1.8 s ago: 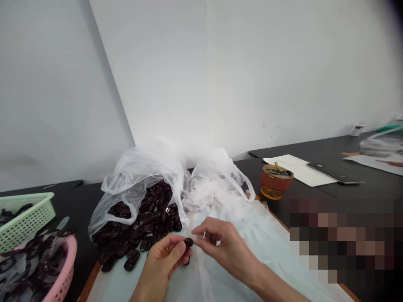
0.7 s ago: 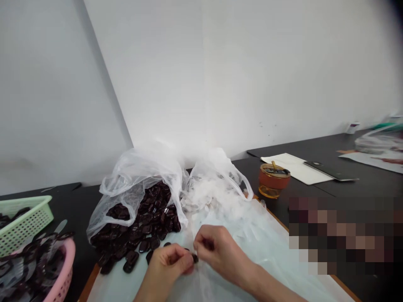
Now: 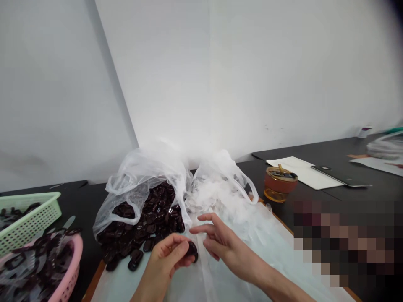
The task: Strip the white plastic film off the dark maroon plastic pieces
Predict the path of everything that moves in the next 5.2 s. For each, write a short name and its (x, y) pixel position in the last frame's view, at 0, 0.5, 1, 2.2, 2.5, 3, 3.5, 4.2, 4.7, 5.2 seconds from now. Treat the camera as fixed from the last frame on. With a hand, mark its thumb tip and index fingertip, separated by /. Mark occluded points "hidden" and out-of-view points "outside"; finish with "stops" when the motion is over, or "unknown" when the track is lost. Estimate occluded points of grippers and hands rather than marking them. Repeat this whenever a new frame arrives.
dark maroon plastic piece: (191, 248) (185, 262) (188, 242) (190, 241) (191, 244) (188, 252) (189, 249) (190, 247) (191, 248) (192, 251)
translucent white plastic strip: hidden hidden (196, 234) (195, 244) (196, 246) hidden hidden hidden hidden (196, 255)
left hand: (191, 241)/(191, 245) (191, 243)/(190, 258) (186, 235)/(187, 238) (190, 246)/(183, 246) (193, 251)/(186, 238) (194, 260)/(186, 236) (193, 256)/(185, 235) (193, 248)/(189, 239) (192, 246)/(193, 235) (193, 246)/(194, 235)
right hand: (204, 242)/(200, 223) (200, 259)/(190, 239) (202, 234)/(200, 238) (199, 247)/(200, 253) (198, 250)/(195, 247) (197, 257)/(185, 254) (197, 253)/(191, 257) (200, 251)/(195, 258) (197, 249)/(195, 255) (201, 240)/(200, 244)

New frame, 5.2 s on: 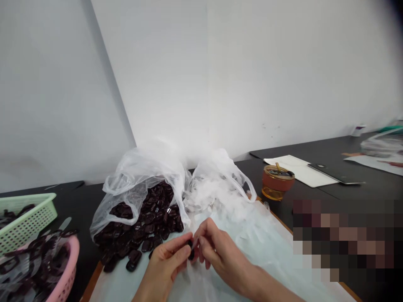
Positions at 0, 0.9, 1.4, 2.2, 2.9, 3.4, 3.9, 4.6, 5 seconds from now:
dark maroon plastic piece: (191, 250) (187, 240) (187, 241) (190, 244) (194, 248) (167, 223) hidden hidden hidden
translucent white plastic strip: (195, 254) (193, 255) hidden hidden (182, 243) (171, 218) hidden hidden hidden
left hand: (192, 245)/(193, 234) (189, 243)/(185, 232) (189, 243)/(184, 233) (188, 242)/(184, 235) (179, 233)/(172, 242) (155, 224)/(156, 225) (130, 222)/(135, 218) (193, 252)/(195, 254) (196, 257)/(200, 252)
right hand: (199, 239)/(198, 243) (193, 244)/(188, 241) (193, 247)/(183, 249) (194, 247)/(187, 255) (196, 252)/(188, 245) (227, 243)/(218, 243) (227, 249)/(217, 246) (228, 249)/(222, 248) (214, 251)/(208, 256)

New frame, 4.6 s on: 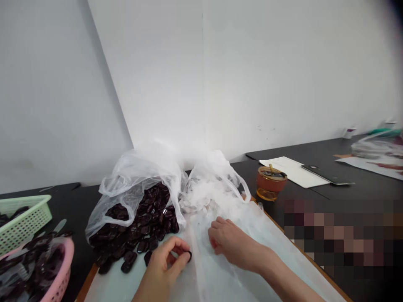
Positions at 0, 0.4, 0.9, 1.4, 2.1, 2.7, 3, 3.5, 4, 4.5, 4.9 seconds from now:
dark maroon plastic piece: (187, 256) (187, 256) (186, 256) (185, 255) (170, 241) (172, 240) (174, 236) (179, 236) (178, 234) (181, 240) (184, 244)
translucent white plastic strip: hidden (195, 254) (190, 247) (195, 249) (193, 241) (186, 238) (188, 233) (189, 231) (187, 235) (189, 237) (191, 241)
left hand: (187, 251)/(189, 253) (190, 257)/(194, 252) (189, 247)/(190, 250) (187, 260)/(198, 248) (175, 232)/(174, 230) (172, 235)/(171, 233) (170, 239)/(172, 231) (173, 244)/(175, 233) (180, 242)/(175, 231) (185, 246)/(180, 237) (188, 253)/(182, 244)
right hand: (222, 249)/(216, 248) (208, 251)/(202, 255) (194, 251)/(190, 247) (198, 238)/(201, 241) (196, 235)/(200, 239) (188, 242)/(189, 239) (191, 235)/(192, 234) (191, 232)/(192, 233) (191, 235)/(191, 239) (189, 235)/(193, 238) (190, 236)/(195, 235)

